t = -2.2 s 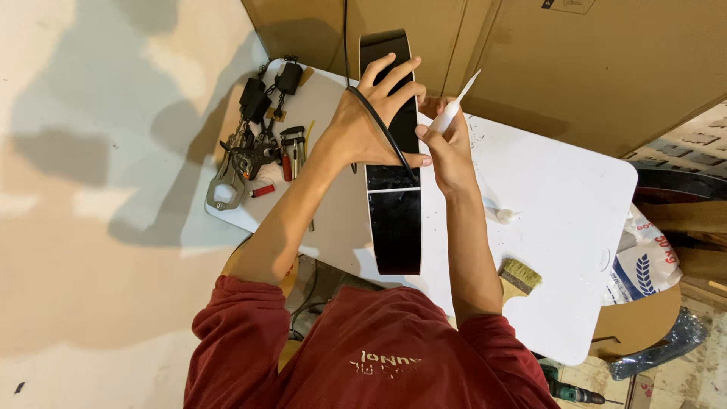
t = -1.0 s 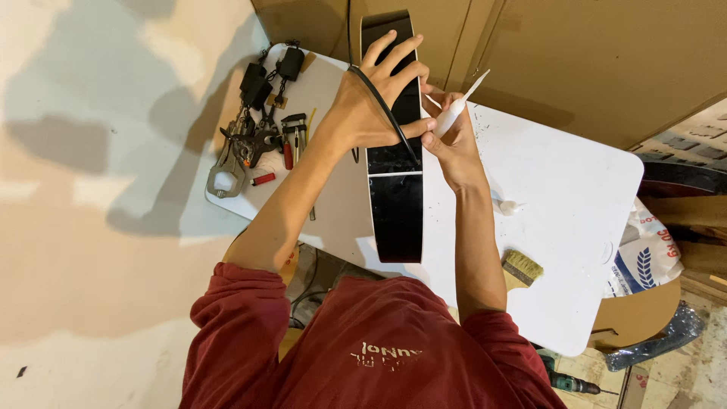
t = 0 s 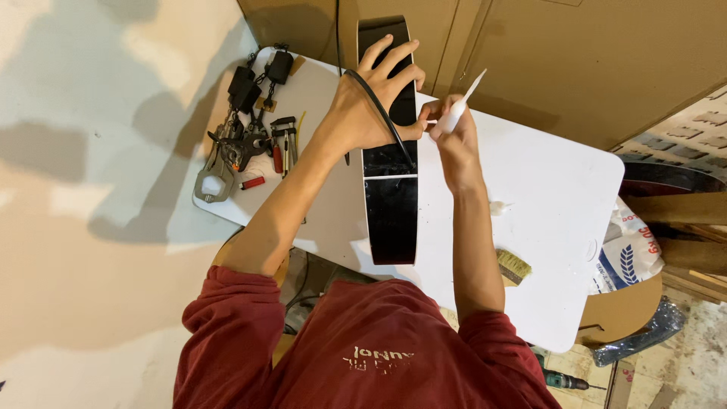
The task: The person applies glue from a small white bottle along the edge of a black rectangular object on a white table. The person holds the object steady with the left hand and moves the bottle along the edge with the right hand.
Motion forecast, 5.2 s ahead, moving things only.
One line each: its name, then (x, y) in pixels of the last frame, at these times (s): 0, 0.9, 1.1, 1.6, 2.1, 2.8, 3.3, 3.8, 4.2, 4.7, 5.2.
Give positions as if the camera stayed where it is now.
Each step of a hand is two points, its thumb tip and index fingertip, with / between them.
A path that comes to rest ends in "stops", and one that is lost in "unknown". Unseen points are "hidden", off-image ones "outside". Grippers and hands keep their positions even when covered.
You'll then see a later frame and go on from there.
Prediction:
small white glue bottle: (456, 112) (452, 126) (449, 129) (446, 123) (440, 109) (445, 115) (451, 121) (462, 128) (455, 127) stops
black guitar body with white edging: (390, 144) (389, 140) (388, 141) (384, 138) (391, 142) (389, 143) (394, 145) (405, 148) (401, 147) stops
left hand: (423, 120)/(416, 87) (420, 125)/(412, 83) (420, 119)/(412, 83) (413, 81)/(407, 86) (418, 88)/(428, 67) (422, 94)/(418, 44) (435, 107)/(430, 54) (447, 114)/(447, 54) (441, 109)/(444, 75) (440, 113)/(437, 88) (432, 110)/(429, 88)
right hand: (439, 130)/(445, 114) (421, 142)/(441, 127) (416, 146)/(438, 127) (408, 141)/(435, 124) (417, 119)/(424, 107) (422, 115)/(435, 108) (427, 121)/(442, 114) (439, 127)/(452, 122) (434, 126)/(445, 120) (437, 131)/(440, 115) (431, 129)/(438, 121)

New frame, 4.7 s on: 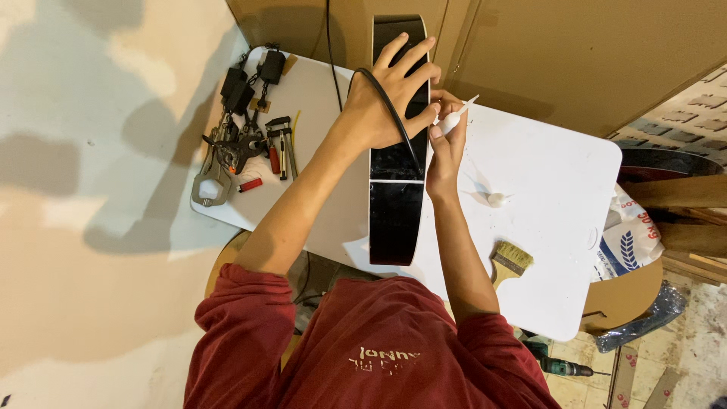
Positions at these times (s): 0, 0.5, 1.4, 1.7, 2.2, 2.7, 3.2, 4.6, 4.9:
small white glue bottle: (450, 122) (447, 121) (434, 117) (437, 116) (432, 115) (434, 115) (436, 108) (475, 129) (487, 150)
left hand: (435, 108)/(432, 82) (428, 105)/(423, 83) (410, 100)/(410, 83) (414, 98)/(414, 81) (410, 100)/(409, 82) (414, 100)/(411, 81) stops
right hand: (434, 127)/(436, 110) (427, 125)/(434, 116) (416, 124)/(420, 112) (419, 122)/(423, 110) (414, 122)/(420, 109) (417, 123)/(422, 107) (414, 130)/(425, 107) (469, 137)/(471, 124) (492, 155)/(475, 139)

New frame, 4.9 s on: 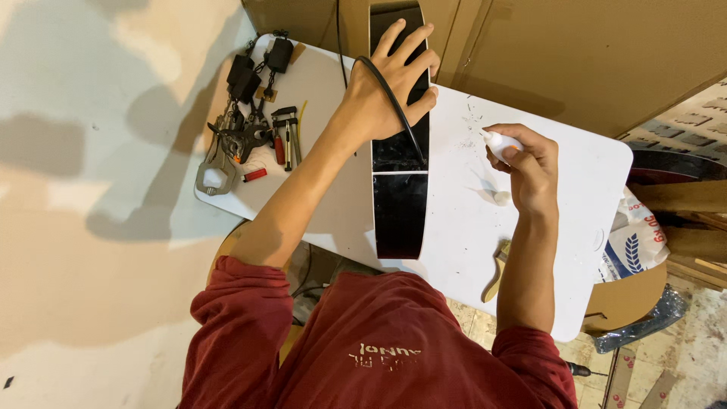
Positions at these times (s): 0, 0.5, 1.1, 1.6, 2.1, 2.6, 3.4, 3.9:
small white glue bottle: (502, 145) (485, 145) (469, 110) (456, 100) (450, 98) (453, 99) (460, 95) (465, 73)
right hand: (507, 152)/(489, 134) (485, 153)/(477, 142) (435, 128)/(457, 109) (425, 110)/(443, 102) (425, 110)/(437, 100) (428, 111)/(442, 99) (447, 108)/(449, 93) (449, 84)/(454, 79)

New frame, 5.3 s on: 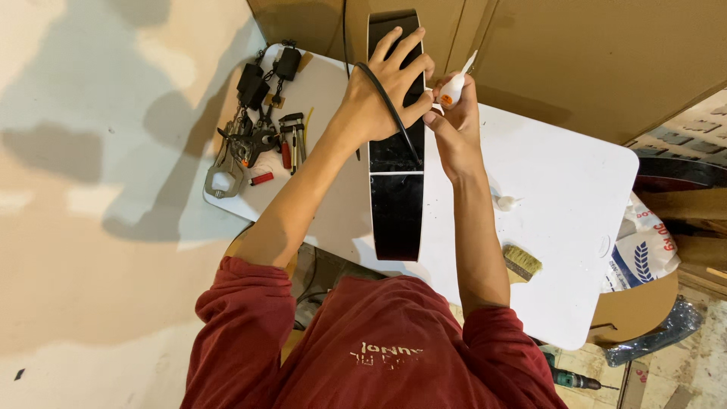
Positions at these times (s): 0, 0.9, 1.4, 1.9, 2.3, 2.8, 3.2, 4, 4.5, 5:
small white glue bottle: (453, 89) (444, 90) (447, 87) (449, 87) (446, 93) (434, 91) (430, 91) (436, 89) stops
left hand: (428, 93)/(422, 79) (413, 79)/(411, 79) (419, 77)/(417, 77) (426, 82)/(422, 74) (426, 86)/(421, 77) (417, 84)/(411, 78) (417, 82)/(411, 71) (419, 82)/(414, 76) (425, 84)/(418, 74) (432, 86)/(431, 67)
right hand: (426, 114)/(445, 84) (416, 114)/(437, 88) (420, 114)/(437, 87) (420, 114)/(441, 88) (419, 119)/(439, 93) (414, 116)/(429, 86) stops

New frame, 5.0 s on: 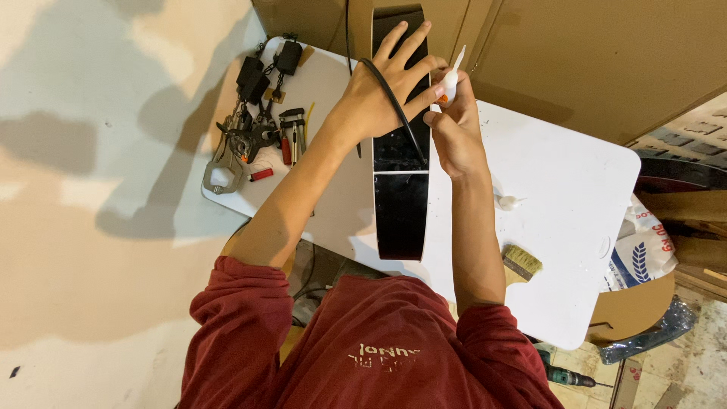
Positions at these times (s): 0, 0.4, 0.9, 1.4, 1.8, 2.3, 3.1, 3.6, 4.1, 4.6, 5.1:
small white glue bottle: (449, 86) (449, 86) (450, 88) (454, 79) (453, 98) (471, 102) (465, 98) (462, 100) (460, 96) (455, 99) (455, 101)
black guitar body with white edging: (401, 136) (402, 135) (394, 132) (395, 128) (400, 135) (412, 135) (412, 147) (409, 149) (406, 147) stops
left hand: (442, 86)/(441, 66) (441, 86)/(437, 33) (420, 64)/(423, 27) (424, 60)/(428, 22) (435, 82)/(436, 31) (447, 70)/(452, 31) (443, 92)/(465, 37) (443, 90)/(459, 56) (439, 91)/(453, 60) (430, 93)/(442, 79) (429, 97)/(440, 82)
right hand: (429, 119)/(440, 85) (430, 116)/(442, 85) (424, 98)/(440, 87) (431, 88)/(446, 74) (436, 103)/(448, 89) (451, 110)/(462, 96) (447, 100)/(458, 97) (445, 100)/(454, 97) (440, 101)/(451, 97) (434, 104)/(447, 98) (437, 107)/(448, 99)

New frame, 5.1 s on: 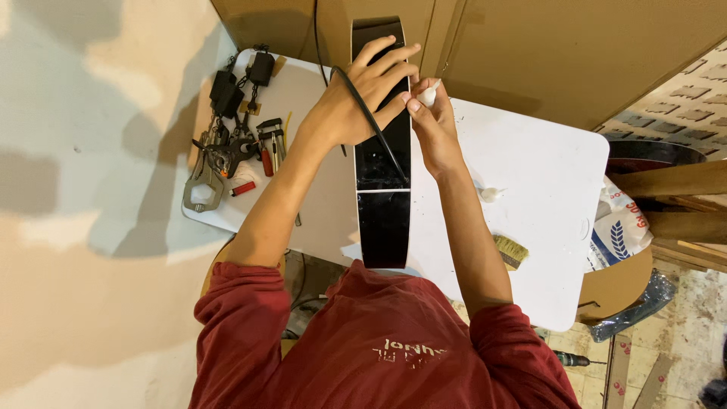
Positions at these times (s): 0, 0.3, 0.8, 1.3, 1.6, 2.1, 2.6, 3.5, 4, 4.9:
small white glue bottle: (427, 95) (431, 98) (429, 98) (422, 96) (424, 96) (444, 94) (432, 101) (425, 102) (439, 94) (483, 110)
left hand: (401, 93)/(411, 78) (407, 91)/(414, 82) (408, 85)/(413, 77) (398, 85)/(405, 83) (403, 85)/(410, 90) (400, 78)/(403, 88) stops
right hand: (410, 102)/(420, 94) (414, 99)/(424, 97) (412, 100)/(422, 96) (405, 101)/(414, 95) (407, 100)/(418, 97) (439, 102)/(437, 96) (409, 110)/(421, 102) (405, 110)/(413, 104) (428, 104)/(429, 93) (487, 118)/(473, 104)

